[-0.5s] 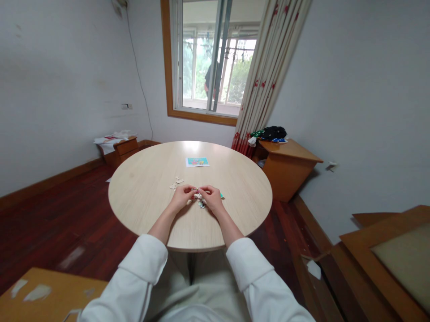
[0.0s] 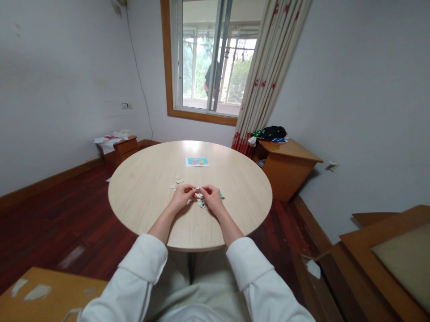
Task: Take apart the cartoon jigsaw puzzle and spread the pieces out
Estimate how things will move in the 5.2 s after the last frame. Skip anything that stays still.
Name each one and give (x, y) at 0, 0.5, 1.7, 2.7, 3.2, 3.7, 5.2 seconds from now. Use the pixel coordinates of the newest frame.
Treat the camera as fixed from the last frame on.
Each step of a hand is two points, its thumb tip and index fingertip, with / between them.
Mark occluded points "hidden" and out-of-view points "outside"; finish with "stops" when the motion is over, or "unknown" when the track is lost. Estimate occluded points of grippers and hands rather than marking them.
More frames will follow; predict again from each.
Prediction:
left hand: (200, 190)/(197, 191) (200, 191)/(198, 191) (182, 184)/(183, 183) (183, 185)/(184, 183) (186, 186)/(187, 185) unknown
right hand: (199, 189)/(200, 191) (200, 188)/(200, 190) (195, 197)/(193, 197) (214, 190)/(208, 184) (197, 199)/(196, 190) (209, 192)/(212, 187) (203, 196)/(203, 190)

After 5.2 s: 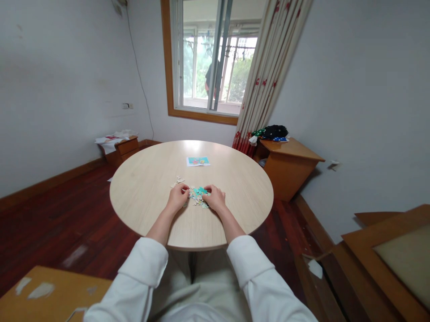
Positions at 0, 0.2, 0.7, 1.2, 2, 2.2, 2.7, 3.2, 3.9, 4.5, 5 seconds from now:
left hand: (188, 191)/(190, 191) (189, 191)/(190, 191) (199, 190)/(199, 191) (201, 189)/(197, 194) (199, 190)/(196, 192) (198, 189)/(195, 192) (198, 188)/(195, 192) (188, 184)/(189, 184) (180, 184)/(181, 183) (177, 183)/(178, 182) (206, 204)/(211, 202)
right hand: (204, 196)/(204, 190) (205, 194)/(204, 188) (201, 189)/(198, 189) (200, 189)/(198, 190) (202, 189)/(198, 188) (202, 190)/(198, 186) (198, 192)/(197, 192) (204, 188)/(200, 186) (198, 195)/(195, 196) (218, 182)/(215, 181) (222, 182)/(218, 182)

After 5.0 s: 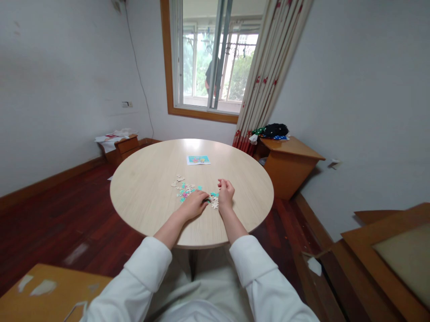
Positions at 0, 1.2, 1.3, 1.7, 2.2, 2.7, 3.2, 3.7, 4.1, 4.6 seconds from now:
left hand: (206, 203)/(211, 200) (187, 184)/(188, 183) (186, 185)/(187, 182) (185, 188)/(185, 179) (193, 205)/(189, 181) (197, 190)/(195, 185) (196, 183)/(198, 182) (190, 190)/(187, 180) (194, 196)/(190, 184) (193, 187)/(194, 186)
right hand: (223, 180)/(219, 181) (203, 188)/(200, 189) (204, 188)/(201, 189) (209, 187)/(205, 186) (202, 204)/(214, 186) (201, 191)/(202, 185) (203, 183)/(199, 181) (205, 186)/(209, 178) (199, 198)/(205, 184) (202, 189)/(201, 183)

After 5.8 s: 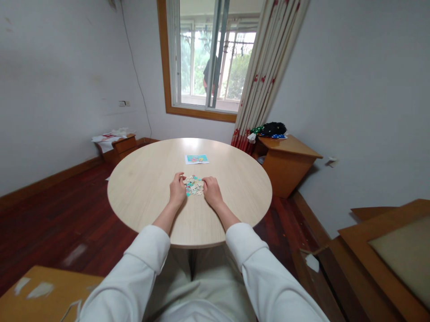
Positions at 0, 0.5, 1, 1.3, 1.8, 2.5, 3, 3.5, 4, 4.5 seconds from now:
left hand: (181, 179)/(185, 174) (179, 178)/(182, 173) (182, 180)/(184, 174) (181, 182)/(186, 176) (180, 186)/(183, 179) (190, 189)/(192, 187) (192, 188)/(190, 188) (188, 185)/(189, 187) stops
right hand: (205, 183)/(200, 181) (208, 183)/(201, 180) (207, 184)/(204, 181) (189, 196)/(197, 180) (190, 189)/(192, 184) (196, 185)/(195, 184) (198, 183)/(198, 183) (193, 187)/(192, 186) stops

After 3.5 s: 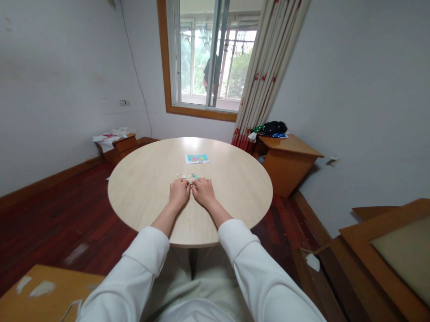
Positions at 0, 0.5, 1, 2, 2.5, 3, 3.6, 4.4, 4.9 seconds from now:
left hand: (189, 184)/(189, 186) (190, 184)/(191, 185) (187, 183)/(189, 184) (184, 183)/(184, 179) (188, 202)/(172, 185) (194, 185)/(181, 172) (194, 183)/(198, 181) (197, 178)/(198, 174) (197, 187)/(194, 175)
right hand: (193, 186)/(192, 185) (194, 183)/(193, 185) (192, 184)/(192, 186) (206, 180)/(202, 176) (201, 202)/(213, 182) (195, 188)/(204, 175) (197, 185)/(200, 175) (199, 179)/(196, 173) (199, 190)/(201, 175)

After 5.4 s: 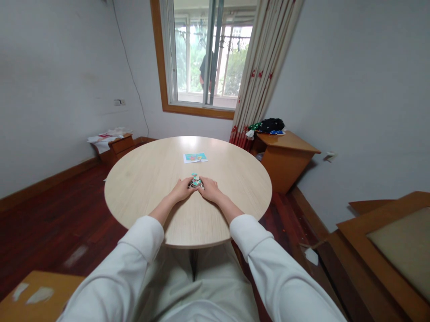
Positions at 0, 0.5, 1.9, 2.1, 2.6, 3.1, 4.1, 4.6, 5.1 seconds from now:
left hand: (196, 189)/(196, 178) (195, 185)/(197, 181) (193, 191)/(193, 183) (194, 188)/(194, 186) (190, 179)/(192, 178) (189, 203)/(191, 177) (193, 188)/(191, 183) (190, 179)/(192, 179) (189, 176)/(192, 173)
right hand: (197, 188)/(198, 177) (199, 184)/(195, 181) (199, 194)/(198, 184) (199, 189)/(197, 184) (203, 179)/(198, 178) (206, 203)/(198, 179) (196, 186)/(197, 179) (201, 181)/(198, 176) (201, 174)/(197, 169)

